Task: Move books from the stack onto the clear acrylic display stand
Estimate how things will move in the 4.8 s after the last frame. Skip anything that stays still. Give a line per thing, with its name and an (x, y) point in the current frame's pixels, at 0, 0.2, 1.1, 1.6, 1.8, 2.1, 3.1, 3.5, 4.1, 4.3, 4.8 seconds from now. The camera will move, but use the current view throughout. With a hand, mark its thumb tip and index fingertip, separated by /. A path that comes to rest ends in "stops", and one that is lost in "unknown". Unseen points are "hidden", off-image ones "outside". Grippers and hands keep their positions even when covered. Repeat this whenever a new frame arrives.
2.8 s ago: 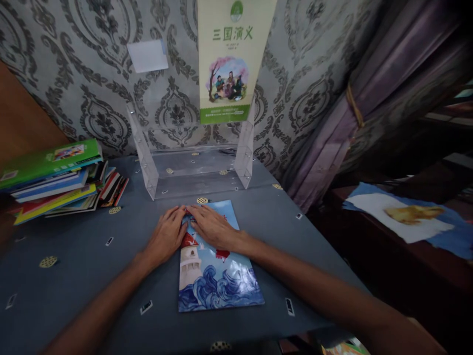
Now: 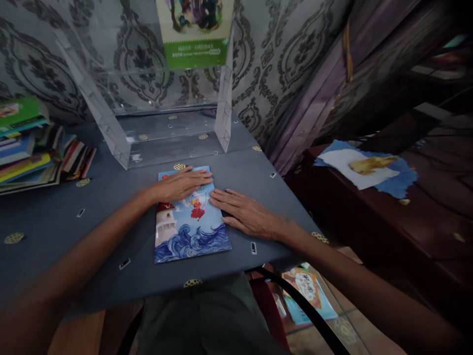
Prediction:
left hand: (200, 188)/(213, 182) (202, 193)/(216, 189) (204, 216)/(227, 215) (201, 233)/(230, 233) (192, 248)/(221, 240) (193, 272)/(214, 250) (184, 284)/(185, 258) (179, 281)/(183, 255) (162, 213)/(160, 195) (155, 200)/(152, 191) (171, 193)/(170, 186)
right hand: (221, 220)/(207, 201) (222, 226)/(207, 206) (230, 256)/(211, 232) (233, 283)/(215, 249) (230, 277)/(214, 250) (221, 278)/(210, 250) (220, 280)/(211, 256) (225, 277)/(210, 253) (207, 218)/(203, 199) (208, 217)/(202, 198) (210, 205)/(209, 183)

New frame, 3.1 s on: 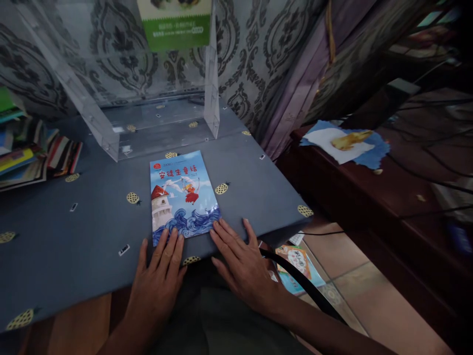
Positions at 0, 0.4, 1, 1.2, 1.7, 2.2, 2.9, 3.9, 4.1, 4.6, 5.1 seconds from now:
blue fairy tale book: (183, 195) (183, 195) (183, 195) (182, 195) (182, 187) (181, 174) (178, 153) (177, 144) (177, 144) (176, 143) (179, 140)
left hand: (183, 261)/(183, 237) (179, 260)/(180, 234) (157, 199)/(154, 183) (149, 187)/(145, 180) (164, 179)/(163, 174) (157, 167)/(149, 161) (149, 152)/(152, 152) (160, 159)/(145, 145) (160, 162)/(145, 146) (163, 167)/(144, 149) (165, 162)/(146, 148)
right hand: (217, 254)/(207, 233) (221, 250)/(206, 230) (201, 201)/(196, 184) (202, 200)/(196, 183) (204, 190)/(202, 168) (198, 159)/(194, 158) (201, 151)/(197, 151) (201, 155)/(194, 140) (201, 155)/(195, 140) (200, 155)/(195, 137) (203, 148)/(196, 132)

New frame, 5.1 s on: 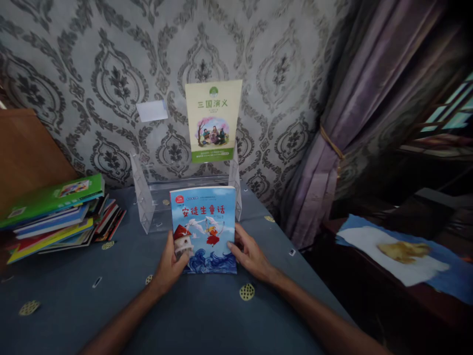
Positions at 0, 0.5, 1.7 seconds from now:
blue fairy tale book: (205, 232) (213, 222) (215, 195)
left hand: (188, 248)/(174, 226) (196, 232)/(183, 215) (201, 208)/(194, 198)
right hand: (225, 242)/(220, 223) (235, 228)/(227, 212) (238, 205)/(235, 198)

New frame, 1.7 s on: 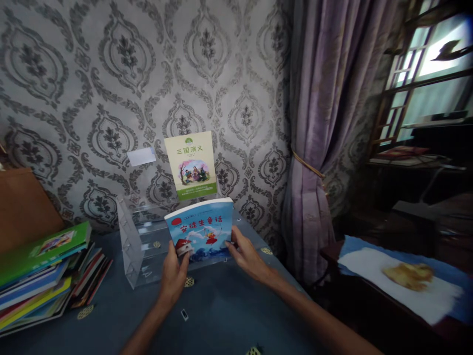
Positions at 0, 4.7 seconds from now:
blue fairy tale book: (202, 233) (190, 166)
left hand: (189, 249)/(181, 238) (174, 156)/(177, 157)
right hand: (226, 242)/(222, 235) (210, 160)/(207, 163)

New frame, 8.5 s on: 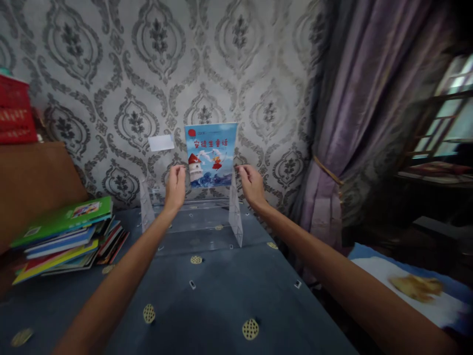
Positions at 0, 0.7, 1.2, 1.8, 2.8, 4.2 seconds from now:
bright green book: (67, 219) (67, 217) (69, 219) (65, 222) (61, 229) (67, 277)
left hand: (181, 168)/(185, 168) (103, 222)/(102, 215) (106, 218)/(94, 211) (93, 227)/(89, 221) (85, 241)/(95, 221) (76, 317)/(99, 281)
right hand: (239, 166)/(234, 171) (183, 292)/(177, 294) stops

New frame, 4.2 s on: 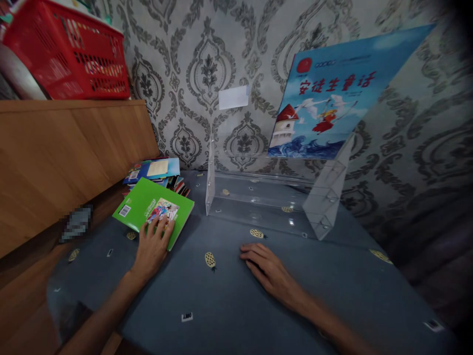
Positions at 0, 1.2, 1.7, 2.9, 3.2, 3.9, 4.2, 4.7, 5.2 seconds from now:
bright green book: (154, 211) (166, 244) (189, 252) (279, 285) (281, 288) (267, 302) (268, 301) (266, 299) (265, 298)
left hand: (160, 240)/(173, 222) (148, 232)/(145, 224) (171, 242)/(165, 232) (248, 250)/(249, 242) (248, 252)/(251, 241) (260, 256)/(289, 257) (240, 248)/(246, 247) (230, 244)/(237, 238) (230, 244)/(234, 243)
right hand: (248, 261)/(240, 261) (264, 272)/(253, 264) (279, 268)/(267, 261) (323, 264)/(309, 253) (324, 269)/(314, 261) (323, 331)/outside (300, 278)/(299, 292) (243, 250)/(236, 239) (234, 246)/(227, 230)

